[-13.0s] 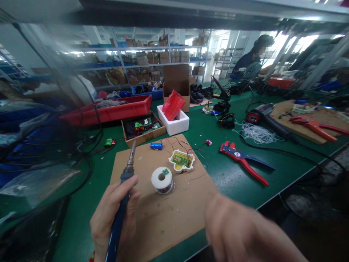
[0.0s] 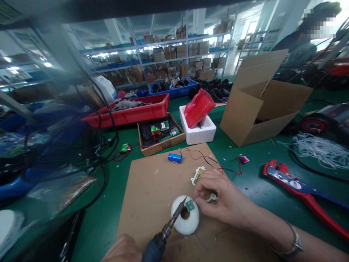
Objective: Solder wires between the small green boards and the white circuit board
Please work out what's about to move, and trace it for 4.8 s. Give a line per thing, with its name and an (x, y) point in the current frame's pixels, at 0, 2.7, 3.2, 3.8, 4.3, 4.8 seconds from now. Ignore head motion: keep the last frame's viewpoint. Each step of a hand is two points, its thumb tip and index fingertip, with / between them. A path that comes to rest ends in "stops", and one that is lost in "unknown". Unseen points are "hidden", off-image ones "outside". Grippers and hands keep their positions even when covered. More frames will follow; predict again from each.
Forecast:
blue-handled soldering iron: hidden hidden hidden (152, 197) (147, 196) (166, 200)
small green circuit board: (190, 206) (190, 206) (185, 209) (185, 182) (187, 193) (192, 197)
right hand: (199, 198)/(198, 202) (198, 195)/(197, 198) (199, 202)/(198, 208) (197, 195)/(196, 200) (198, 185)/(197, 190) (199, 197)/(201, 196)

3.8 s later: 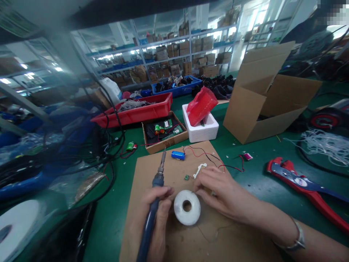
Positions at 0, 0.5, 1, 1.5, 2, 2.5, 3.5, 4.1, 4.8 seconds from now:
blue-handled soldering iron: (156, 191) (151, 190) (168, 193) (170, 200) (176, 198) (176, 196) (176, 197) (174, 198) (176, 196)
small green circuit board: (187, 178) (189, 188) (193, 191) (192, 203) (192, 200) stops
left hand: (166, 199)/(166, 192) (163, 193)/(161, 186) (181, 203)/(182, 195) (180, 207)/(182, 201) (187, 205)/(189, 198) stops
right hand: (199, 189)/(197, 195) (200, 181)/(199, 185) (200, 191)/(202, 191) (198, 199)/(201, 197) (202, 199)/(201, 202) (203, 199)/(201, 202) (199, 196)/(199, 200) (201, 198)/(197, 200) (203, 199)/(198, 197)

